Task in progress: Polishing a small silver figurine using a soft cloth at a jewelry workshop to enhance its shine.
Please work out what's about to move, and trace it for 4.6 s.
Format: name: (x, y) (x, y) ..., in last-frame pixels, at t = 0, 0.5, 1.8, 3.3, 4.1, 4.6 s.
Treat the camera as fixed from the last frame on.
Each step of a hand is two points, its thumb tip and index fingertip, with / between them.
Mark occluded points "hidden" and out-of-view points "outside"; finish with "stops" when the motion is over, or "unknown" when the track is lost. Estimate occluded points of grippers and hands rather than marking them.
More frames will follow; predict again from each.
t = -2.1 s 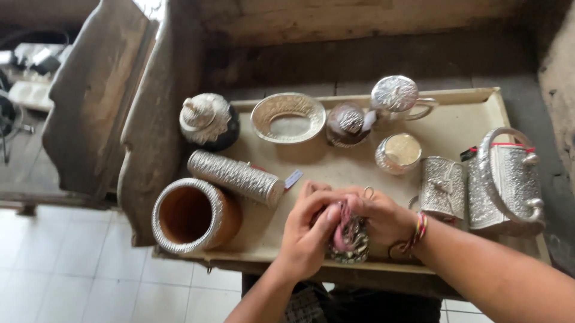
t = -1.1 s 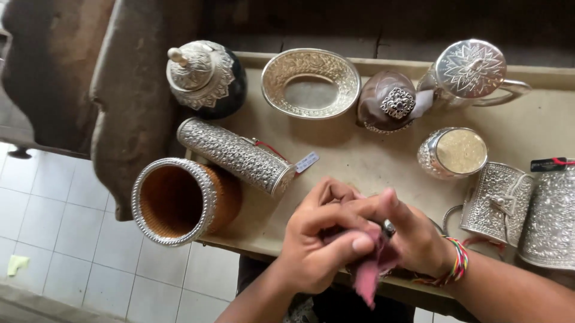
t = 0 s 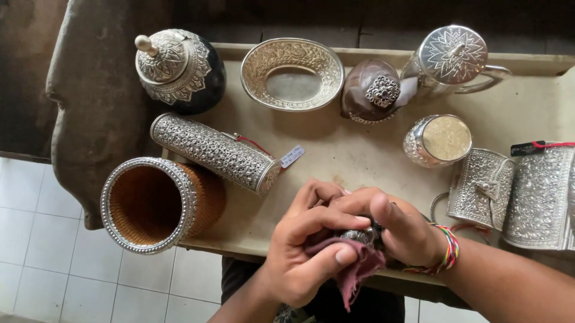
small silver figurine: (361, 239) (366, 229) (360, 229) (367, 236) (368, 230) (366, 231)
maroon polishing cloth: (356, 263) (366, 256) (377, 210) (363, 221) (369, 219) (367, 228)
left hand: (346, 247)/(360, 222) (352, 241)/(365, 216) (385, 192)/(385, 184) (382, 196)/(384, 188) (368, 195)/(389, 176) (374, 210)/(388, 194)
right hand: (380, 200)/(320, 242) (395, 186)/(326, 233) (422, 143)/(335, 185) (397, 159)/(326, 198) (407, 148)/(327, 189) (405, 152)/(325, 193)

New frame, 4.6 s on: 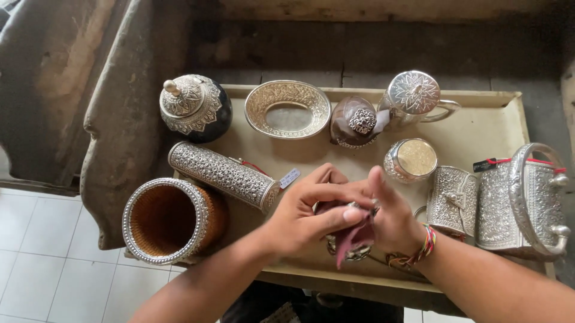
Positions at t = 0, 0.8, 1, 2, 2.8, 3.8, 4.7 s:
small silver figurine: (352, 237) (355, 239) (352, 241) (353, 230) (368, 240) (379, 238) (377, 247)
maroon polishing cloth: (352, 233) (350, 229) (350, 226) (348, 203) (332, 218) (349, 215) (351, 214)
left hand: (356, 217)/(367, 204) (351, 214)/(368, 200) (349, 206)/(366, 199) (334, 195)/(337, 179) (326, 200)/(331, 194) (336, 202)/(348, 190) (339, 215)/(324, 221)
right hand: (377, 169)/(316, 208) (378, 170)/(333, 219) (378, 171)/(315, 220) (360, 198)/(347, 182) (397, 198)/(343, 179) (412, 190)/(331, 165) (407, 193)/(321, 173)

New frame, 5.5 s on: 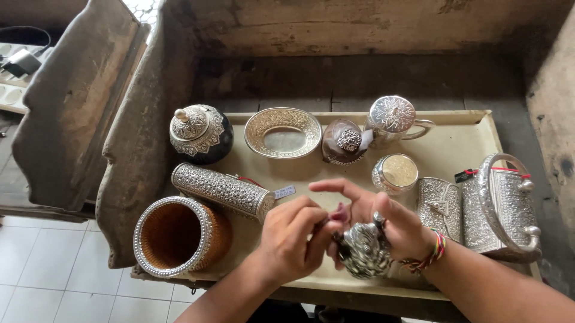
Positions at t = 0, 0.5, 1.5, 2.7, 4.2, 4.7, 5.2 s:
small silver figurine: (364, 249) (367, 239) (336, 219) (306, 236) (297, 230) (294, 226) (298, 233)
maroon polishing cloth: (339, 216) (336, 196) (346, 177) (348, 238) (290, 234) (295, 244) (293, 238)
left hand: (334, 227)/(324, 223) (331, 201)/(325, 174) (333, 238)/(336, 191) (308, 237)/(310, 199) (275, 210)/(306, 199) (275, 209)/(307, 205) (273, 208)/(306, 206)
right hand: (382, 201)/(310, 191) (400, 198)/(332, 190) (372, 172)/(350, 171) (339, 243)/(353, 218) (298, 286)/(291, 224) (304, 281)/(295, 244) (311, 279)/(294, 237)

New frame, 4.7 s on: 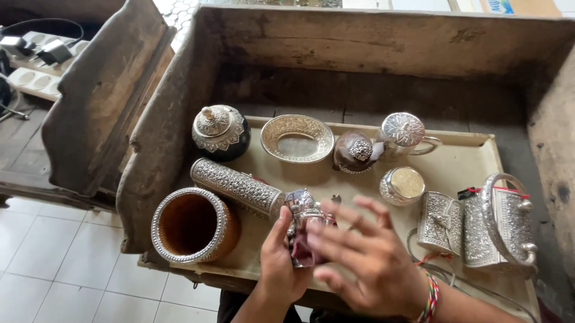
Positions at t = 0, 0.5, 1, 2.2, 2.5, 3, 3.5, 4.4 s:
small silver figurine: (303, 227) (306, 234) (306, 234) (308, 239) (308, 236) (309, 237) (310, 239) (325, 246)
maroon polishing cloth: (307, 240) (305, 235) (311, 232) (309, 235) (308, 239) (308, 244) (317, 214) (338, 239)
left hand: (286, 209)/(316, 208) (284, 207)/(315, 209) (284, 207)/(316, 205) (285, 211)/(317, 205) (287, 213)/(314, 204) (288, 212)/(313, 204) (290, 213)/(317, 204) (325, 244)/(327, 217)
right hand: (315, 276)/(307, 241) (321, 274)/(307, 234) (320, 282)/(301, 237) (326, 272)/(310, 234) (325, 275)/(311, 242) (323, 287)/(310, 248) (323, 252)/(314, 214) (340, 249)/(333, 234)

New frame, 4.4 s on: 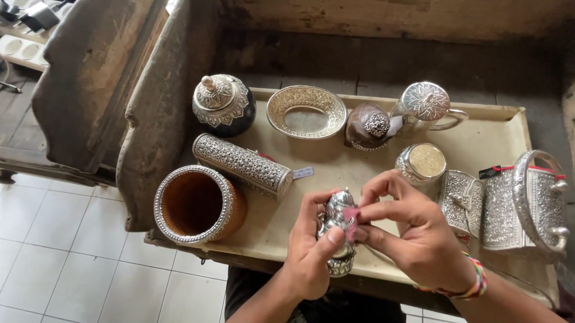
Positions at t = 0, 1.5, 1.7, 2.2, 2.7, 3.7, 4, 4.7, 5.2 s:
small silver figurine: (338, 230) (347, 247) (347, 250) (352, 243) (357, 238) (360, 252) (347, 257) (329, 289) (337, 315)
maroon polishing cloth: (352, 223) (374, 252) (374, 260) (377, 250) (375, 249) hidden hidden hidden hidden
left hand: (338, 229)/(340, 198) (367, 274)/(366, 223) (369, 278)/(373, 230) (372, 270)/(376, 223) (379, 265)/(376, 218) (381, 284)/(384, 234) (345, 286)/(372, 239) outside/(358, 271) outside/(363, 295)
right hand: (354, 233)/(347, 217) (373, 256)/(364, 253) (378, 261)/(363, 258) (378, 253)/(369, 246) (381, 255)/(371, 244) (373, 276)/(392, 275) (363, 282)/(375, 276) (337, 316)/(354, 317) outside

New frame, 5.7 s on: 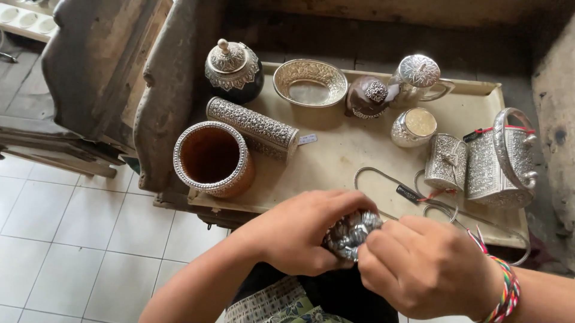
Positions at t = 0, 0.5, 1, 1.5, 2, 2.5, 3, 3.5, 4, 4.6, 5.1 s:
small silver figurine: (351, 233) (360, 229) (344, 187) (349, 178) (359, 178) (348, 177) (347, 177) (345, 173) (338, 169) stops
maroon polishing cloth: hidden hidden (397, 205) (430, 139) (417, 142) (435, 158) (431, 158) (411, 160) (345, 156) (348, 165) (340, 161)
left hand: (341, 263)/(373, 216) (346, 255)/(374, 209) (367, 213)/(356, 167) (373, 207)/(363, 152) (366, 191)/(374, 148) (363, 182)/(358, 150) (365, 192)/(353, 158) (366, 186)/(352, 155) (352, 180)/(341, 152) (352, 184)/(340, 152) (350, 180)/(337, 152)
right hand: (361, 264)/(373, 258) (373, 259)/(386, 259) (399, 206)/(393, 197) (452, 125)/(449, 131) (432, 137)/(433, 140) (446, 157)/(448, 142) (440, 158)/(441, 140) (427, 166)/(431, 145) (347, 161)/(344, 145) (341, 168)/(345, 160) (345, 169)/(337, 155)

